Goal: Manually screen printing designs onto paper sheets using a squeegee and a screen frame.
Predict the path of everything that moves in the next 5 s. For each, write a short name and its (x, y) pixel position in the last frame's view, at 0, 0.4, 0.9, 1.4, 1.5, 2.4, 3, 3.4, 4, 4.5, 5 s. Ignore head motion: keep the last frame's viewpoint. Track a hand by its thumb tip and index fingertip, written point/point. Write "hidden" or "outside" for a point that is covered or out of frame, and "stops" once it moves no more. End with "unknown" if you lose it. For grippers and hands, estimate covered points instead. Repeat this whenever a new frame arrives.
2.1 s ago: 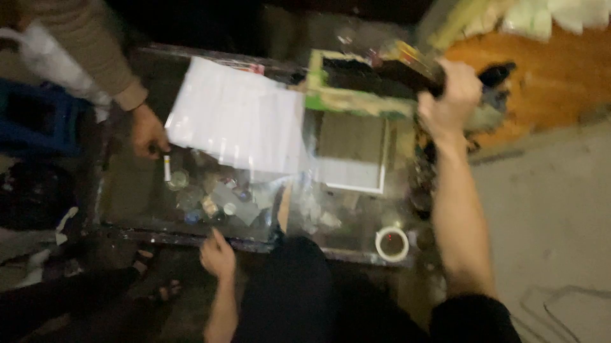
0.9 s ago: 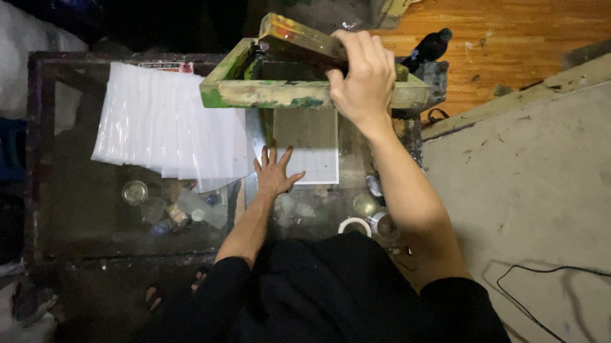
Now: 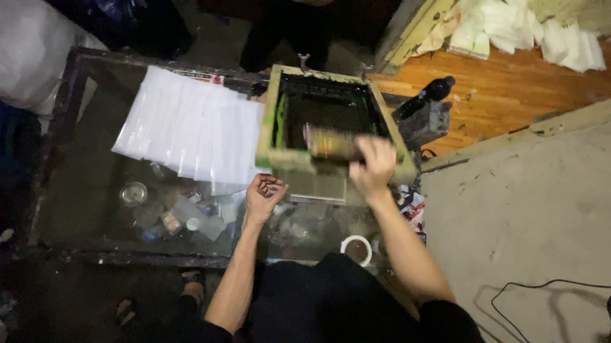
wooden squeegee: (346, 147) (337, 136) (324, 120) (320, 170) (323, 174) (329, 161) (371, 42) (384, 30) (380, 31) (377, 31) (374, 19)
wooden screen printing frame: (332, 124) (318, 141) (316, 139) (311, 142) (312, 138) (320, 135) (348, 78) (354, 67) (358, 58) (350, 77) (351, 63)
translucent white sheet: (317, 187) hidden hidden hidden hidden hidden (316, 146) (311, 144) (146, 216) (107, 193) (107, 193)
left hand: (287, 189)/(274, 179) (284, 205)/(270, 193) (283, 205)/(261, 188) (280, 205)/(264, 205) (279, 206)/(262, 206) (282, 199)/(266, 200) (284, 163)/(281, 169) (284, 166)/(280, 170) (150, 243)/(152, 250) (237, 154)/(224, 139) (249, 153)/(241, 140)
right hand: (357, 159)/(357, 143) (338, 145)/(333, 129) (329, 133)/(323, 119) (320, 182)/(321, 164) (323, 186)/(323, 168) (329, 170)/(328, 156) (386, 66)/(388, 34) (387, 47)/(399, 6) (389, 54)/(389, 47) (383, 52)/(395, 22) (384, 43)/(396, 14)

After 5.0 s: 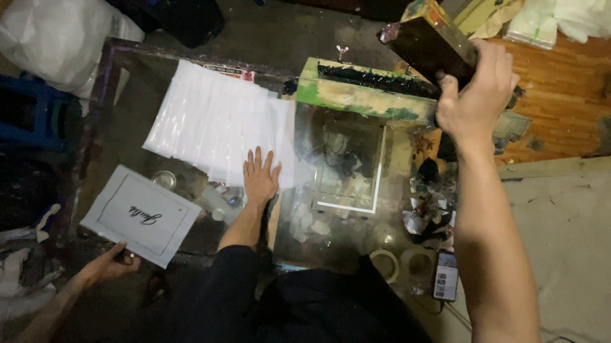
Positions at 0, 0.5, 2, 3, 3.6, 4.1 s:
wooden squeegee: (441, 50) (441, 61) (428, 62) (419, 63) (364, 178) (357, 154)
wooden screen printing frame: (406, 97) (407, 102) (401, 109) (393, 107) (354, 148) (349, 149)
translucent white sheet: (279, 145) (280, 145) (327, 173) (347, 168) hidden hidden
left hand: (278, 166)/(271, 151) (274, 133)/(281, 118) (339, 188)/(334, 161) (366, 176)/(358, 149) (314, 218)/(292, 197) (309, 217)/(297, 207)
right hand: (449, 78)/(470, 46) (448, 92)/(465, 61) (426, 84)/(451, 58) (425, 90)/(448, 57) (366, 188)/(362, 171) (356, 168)/(356, 149)

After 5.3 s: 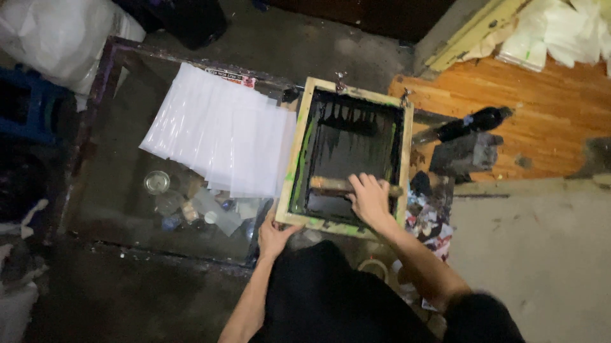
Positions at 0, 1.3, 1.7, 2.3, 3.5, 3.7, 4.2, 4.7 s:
wooden squeegee: (353, 188) hidden (443, 51) (436, 69) (359, 123) (355, 126) (343, 202) (353, 117)
wooden screen printing frame: (347, 160) hidden (395, 95) (400, 111) (343, 155) stops
translucent white sheet: hidden hidden (256, 155) (337, 168) hidden hidden hidden hidden
left hand: (305, 226)/(284, 223) (130, 238)/(136, 245) (233, 177)/(219, 161) (350, 200)/(348, 178) (302, 222)/(286, 202) (302, 223)/(289, 210) (297, 224)/(274, 220) (294, 222)/(275, 217)

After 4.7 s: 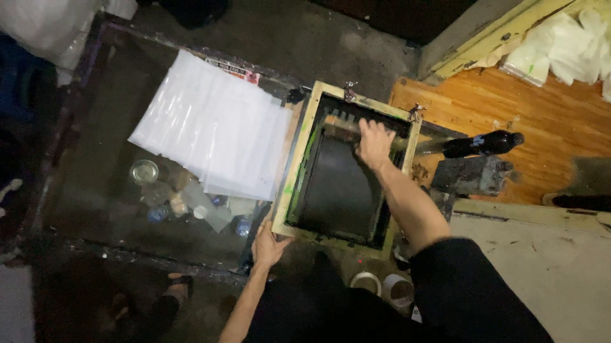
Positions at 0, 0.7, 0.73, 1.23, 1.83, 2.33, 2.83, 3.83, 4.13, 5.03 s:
wooden squeegee: (363, 132) (451, 131) (455, 127) (480, 81) (465, 102) (453, 102) (456, 105) (345, 211) (344, 219) (378, 206)
wooden screen printing frame: (347, 171) (420, 160) (423, 158) (442, 125) (435, 146) (423, 148) (423, 144) (350, 172) (349, 169) (372, 168)
translucent white sheet: hidden (363, 211) (363, 209) (179, 234) (188, 270) (188, 270) (188, 270) hidden hidden hidden
translucent white sheet: hidden hidden hidden hidden (258, 164) (341, 182) (346, 183) hidden hidden hidden
left hand: (295, 238)/(276, 231) (311, 187)/(303, 188) (310, 190)/(304, 193) (167, 242)/(164, 248) (268, 172)/(268, 158) (353, 219)/(350, 189) (359, 222)/(355, 191) (303, 237)/(284, 210) (297, 236)/(275, 232) (316, 222)/(291, 197)
right hand: (360, 149)/(361, 130) (457, 158)/(471, 131) (458, 157)/(475, 126) (481, 103)/(514, 71) (470, 131)/(491, 97) (458, 125)/(483, 92) (463, 130)/(483, 104) (343, 218)/(345, 201) (338, 232)/(343, 214) (379, 216)/(383, 198)

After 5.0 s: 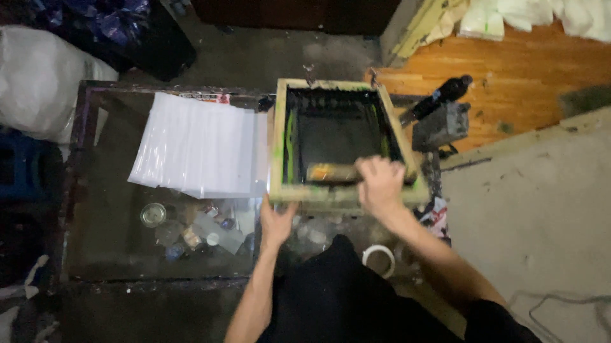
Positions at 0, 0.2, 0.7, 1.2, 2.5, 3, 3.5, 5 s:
wooden squeegee: (358, 173) (375, 85) (381, 4) (388, 1) (376, 33) (377, 62) (373, 67) (337, 195)
wooden screen printing frame: (342, 141) (364, 111) (371, 62) (364, 62) (368, 86) (369, 106) (365, 108) (328, 156)
translucent white sheet: hidden (331, 170) (251, 217) (105, 233) (126, 233) stops
translucent white sheet: hidden hidden hidden hidden (343, 154) (353, 161) (342, 168) hidden
left hand: (305, 201)/(279, 187) (292, 167)/(279, 154) (232, 250)/(236, 256) (128, 238)/(125, 252) (344, 191)/(338, 171) (323, 184)/(313, 167) (322, 194)/(311, 171) (299, 228)/(288, 221)
right hand: (362, 183)/(360, 164) (392, 105)/(392, 77) (398, 34)/outside (414, 42)/(409, 25) (388, 54)/(399, 15) (390, 80)/(393, 51) (388, 90)/(390, 59) (342, 202)/(332, 186)

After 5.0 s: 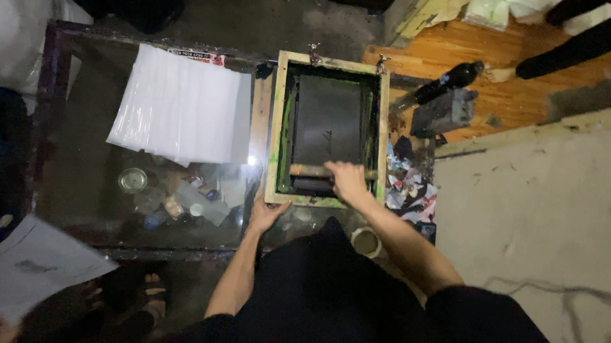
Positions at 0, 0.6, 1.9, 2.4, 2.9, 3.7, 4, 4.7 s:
wooden squeegee: (332, 172) (334, 174) (405, 16) outside outside (405, 0) (400, 6) (396, 9)
wooden screen printing frame: (328, 131) (328, 122) (379, 68) (383, 53) (386, 39) (377, 52) (371, 52) (369, 54)
translucent white sheet: hidden hidden (343, 134) (137, 179) (103, 193) (103, 193) hidden hidden
translucent white sheet: hidden hidden hidden hidden (223, 99) (308, 134) (320, 134) (322, 134)
left hand: (293, 203)/(281, 196) (290, 197)/(273, 199) (289, 147)/(289, 153) (142, 213)/(142, 220) (247, 128)/(237, 111) (321, 167)/(316, 152) (336, 172)/(331, 152) (337, 172)/(333, 152)
right hand: (337, 181)/(328, 164) (337, 179)/(332, 166) (417, 54)/(433, 7) unknown

